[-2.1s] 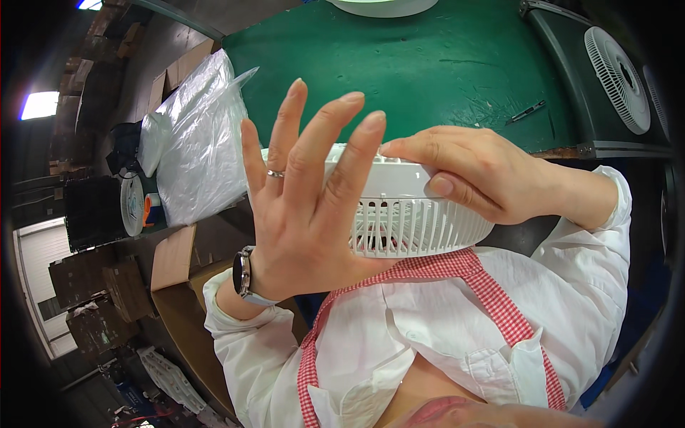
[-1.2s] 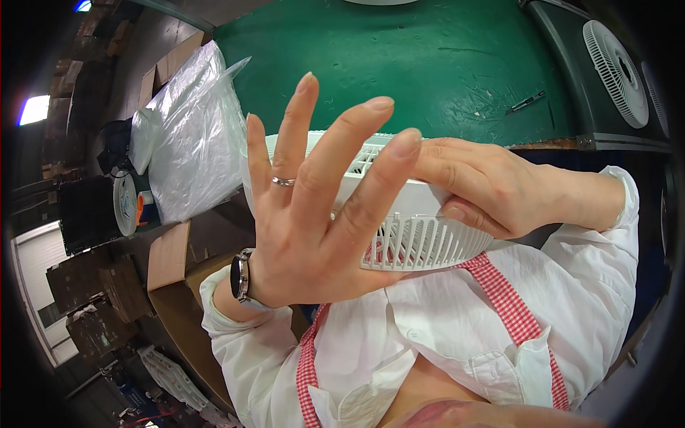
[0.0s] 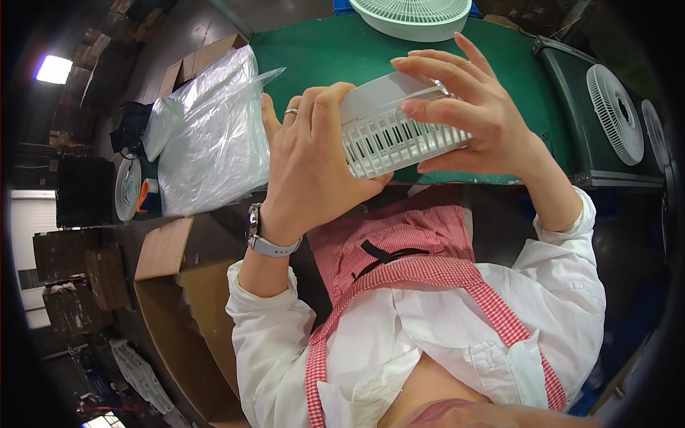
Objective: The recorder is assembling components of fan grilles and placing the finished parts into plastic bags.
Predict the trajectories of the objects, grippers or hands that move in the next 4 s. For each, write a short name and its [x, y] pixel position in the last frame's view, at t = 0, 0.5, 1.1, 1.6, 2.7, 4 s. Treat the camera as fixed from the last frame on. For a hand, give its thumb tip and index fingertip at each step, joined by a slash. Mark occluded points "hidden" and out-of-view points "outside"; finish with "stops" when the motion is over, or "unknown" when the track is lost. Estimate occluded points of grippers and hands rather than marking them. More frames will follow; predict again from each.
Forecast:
white assembled fan grille cage: [380, 131] [383, 130] [388, 118] [380, 121] [380, 124] [385, 124]
left hand: [374, 168]/[350, 88] [378, 164]/[357, 93] [339, 179]/[289, 116] [373, 166]/[345, 82] [366, 164]/[349, 81] [380, 171]/[365, 69]
right hand: [426, 157]/[407, 112] [425, 165]/[412, 99] [459, 137]/[460, 31] [440, 158]/[413, 99] [432, 157]/[419, 94] [428, 153]/[407, 96]

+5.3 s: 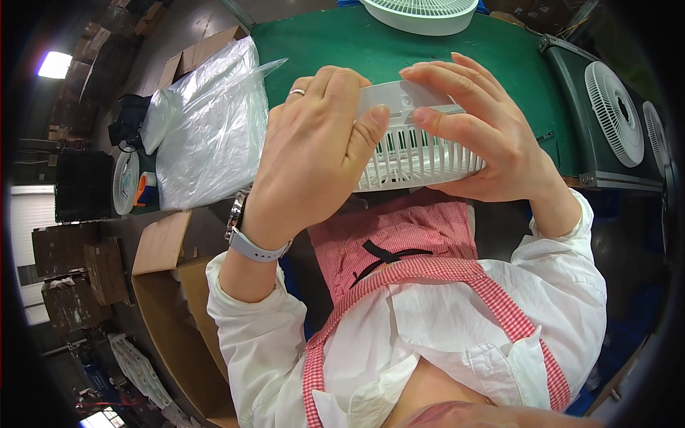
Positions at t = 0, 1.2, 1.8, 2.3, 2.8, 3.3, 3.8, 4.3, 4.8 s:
white assembled fan grille cage: [391, 139] [395, 125] [397, 135] [392, 146] [397, 152] [388, 131] [380, 143] stops
left hand: [386, 112]/[360, 94] [331, 188]/[297, 111] [372, 180]/[342, 89] [362, 192]/[341, 97] [363, 192]/[332, 105] [369, 172]/[331, 80] [358, 187]/[380, 121] [368, 190]/[382, 134] [364, 184]/[357, 102]
right hand: [436, 174]/[416, 118] [480, 154]/[494, 62] [435, 173]/[452, 91] [434, 187]/[436, 128] [437, 193]/[465, 84] [418, 174]/[439, 64] [414, 178]/[413, 121] [417, 176]/[414, 125] [419, 172]/[414, 94]

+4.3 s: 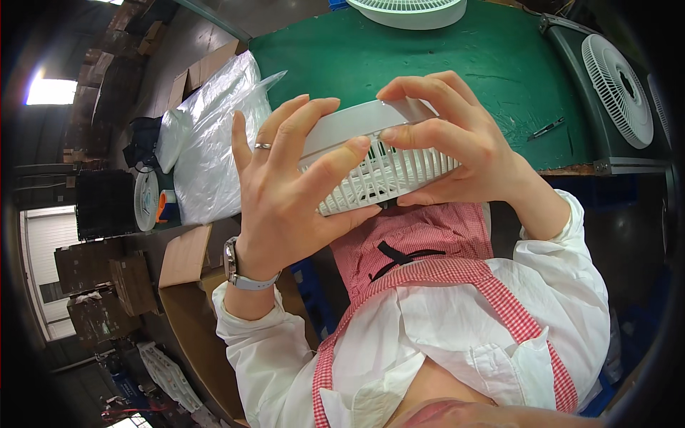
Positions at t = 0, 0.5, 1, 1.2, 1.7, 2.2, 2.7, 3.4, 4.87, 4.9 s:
white assembled fan grille cage: [375, 156] [372, 159] [400, 89] [420, 94] [412, 102] stops
clear plastic bag: [214, 144] [214, 144] [214, 144] [214, 144] [219, 158] [219, 158] [215, 157] [219, 148] [244, 168] [243, 170]
left hand: [359, 204]/[360, 152] [354, 199]/[327, 129] [237, 168]/[208, 165] [237, 170]/[228, 165] [244, 145]/[236, 145] [231, 155]/[225, 153] [238, 152]/[232, 154] [221, 110]/[220, 114] [324, 172]/[316, 162] [327, 160]/[319, 150]
right hand: [406, 187]/[390, 140] [409, 181]/[383, 110] [488, 63]/[485, 44] [488, 84]/[486, 83] [346, 157]/[335, 146] [281, 175]/[281, 175] [283, 164]/[284, 165] [268, 91]/[269, 81] [353, 116]/[348, 91] [347, 118]/[344, 92]

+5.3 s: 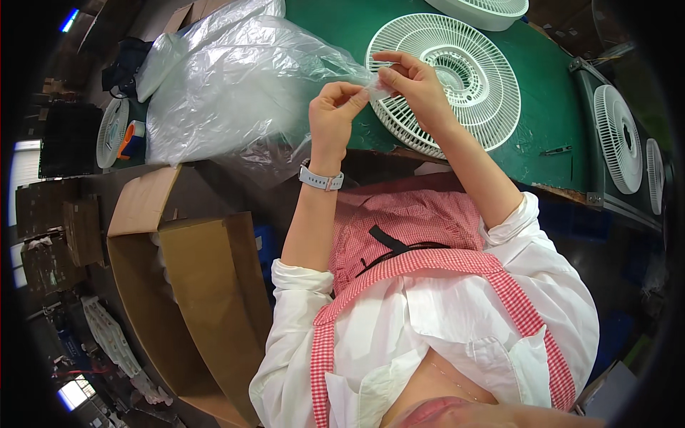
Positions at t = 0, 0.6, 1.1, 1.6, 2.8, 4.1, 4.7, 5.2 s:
white assembled fan grille cage: [443, 86] [443, 86] [443, 86] [438, 87] [332, 189] [261, 112] [278, 123] [320, 74]
clear plastic bag: [262, 91] [257, 94] [289, 81] [293, 59] [343, 11] [276, 94] [306, 119] [330, 101]
left hand: [367, 95]/[363, 90] [332, 80]/[331, 84] [177, 136]/[177, 117] [238, 133]/[235, 112] [310, 191]/[309, 168] [305, 174]/[305, 160] [276, 190]/[280, 181] [311, 144]/[330, 139]
right hand: [375, 73]/[373, 57] [381, 81]/[372, 57] [457, 33]/[444, 18] [479, 67]/[489, 55] [458, 106]/[446, 94] [335, 117]/[331, 83] [400, 48]/[412, 14] [392, 142]/[381, 134]

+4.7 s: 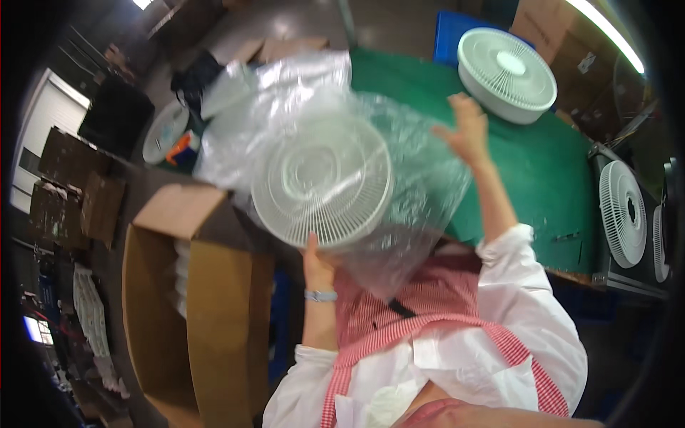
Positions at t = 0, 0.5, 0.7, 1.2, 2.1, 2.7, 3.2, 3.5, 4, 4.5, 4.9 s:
white assembled fan grille cage: [321, 180] [369, 146] [386, 144] [405, 160] [412, 175] [406, 165] [401, 163] [415, 167] [277, 160] [145, 325] [198, 355]
clear plastic bag: [348, 182] [373, 171] [386, 151] [411, 164] [412, 170] [402, 162] [395, 158] [410, 158] [261, 153] [123, 325] [184, 351]
left hand: [308, 237]/[312, 231] [350, 204]/[366, 203] [395, 214]/[400, 216] [428, 246]/[435, 229] [424, 181]/[425, 180] [421, 192]/[415, 176] [416, 160]/[411, 155] [388, 201]/[379, 190] [265, 223]/[230, 208] [136, 365]/[129, 373] [181, 353]/[173, 367]
right hand: [437, 134]/[452, 104] [418, 216]/[409, 208] [400, 235]/[400, 231] [431, 224]/[430, 228] [422, 211]/[422, 177] [411, 156]/[409, 152] [388, 152]/[394, 150] [391, 180]/[409, 174] [286, 169]/[292, 176] [141, 324]/[135, 312] [196, 202]/[192, 192]

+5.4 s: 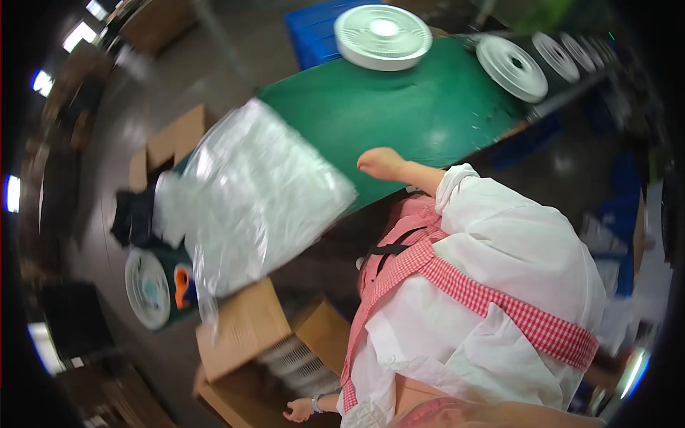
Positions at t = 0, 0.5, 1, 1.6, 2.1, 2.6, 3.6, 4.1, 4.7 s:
white rear fan grille with center hole: [512, 67] [513, 69] [474, 66] [428, 82] [425, 88] [404, 108] [427, 96] stops
small utility knife: [492, 108] [492, 108] [485, 104] [477, 99] [424, 138] [417, 144] [416, 158] stops
left hand: [286, 405]/[285, 411] [320, 159]/[308, 152] [406, 66]/[389, 49] [356, 97]/[343, 88] [384, 137]/[349, 125] [366, 170]/[339, 161] [387, 158]/[372, 142] stops
right hand: [360, 169]/[359, 168] [518, 96]/[510, 101] [503, 93]/[490, 96] [475, 112]/[473, 106] [421, 149]/[411, 141] [423, 158]/[414, 152] [413, 170]/[413, 166] [410, 166]/[409, 160] [413, 169]/[413, 165]

